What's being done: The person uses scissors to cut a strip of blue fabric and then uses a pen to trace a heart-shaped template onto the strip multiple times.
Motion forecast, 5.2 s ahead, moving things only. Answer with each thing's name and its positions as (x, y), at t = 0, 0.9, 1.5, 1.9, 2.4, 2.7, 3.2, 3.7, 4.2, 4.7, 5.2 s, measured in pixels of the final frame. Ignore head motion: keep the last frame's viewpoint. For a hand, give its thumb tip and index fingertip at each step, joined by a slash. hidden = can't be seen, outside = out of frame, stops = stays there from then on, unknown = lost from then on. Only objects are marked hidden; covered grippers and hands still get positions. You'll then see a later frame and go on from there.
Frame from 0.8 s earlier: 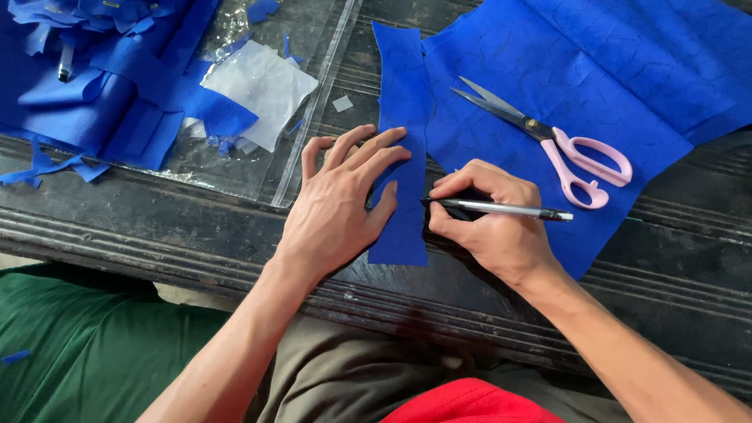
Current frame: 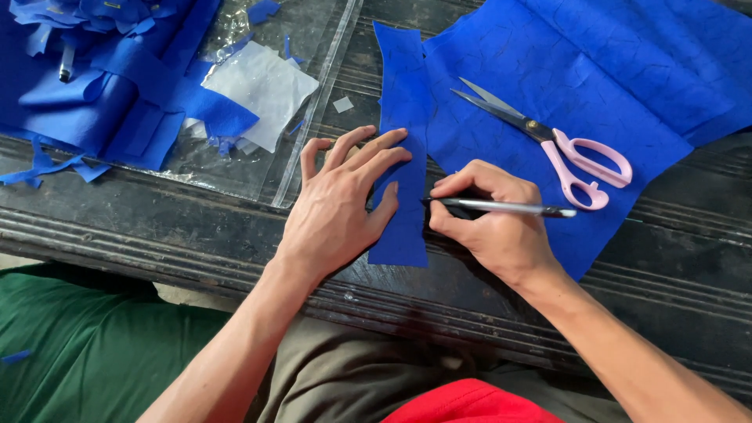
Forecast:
blue fabric strip: (403, 145) (387, 148) (374, 148) (373, 147) (374, 147) (374, 147) (375, 148) (391, 144) stops
silver and black pen: (499, 207) (497, 222) (488, 233) (494, 227) (497, 226) (495, 229) (491, 233) (509, 202) (510, 215) (502, 219) (499, 220)
left hand: (392, 188)/(407, 161) (393, 179)/(401, 162) (396, 178)/(392, 160) (397, 180)/(393, 159) (398, 179)/(394, 160) (398, 179)/(394, 159) (398, 178)/(394, 159) (395, 179)/(405, 164) (405, 187)/(403, 162) stops
right hand: (431, 203)/(435, 199) (432, 210)/(435, 207) (425, 216)/(430, 211) (433, 205)/(437, 207) (438, 203)/(442, 206) (434, 208)/(438, 208) (429, 212)/(433, 212) (439, 203)/(445, 196) (443, 217)/(447, 210) (435, 214)/(437, 209) (434, 214)/(435, 211)

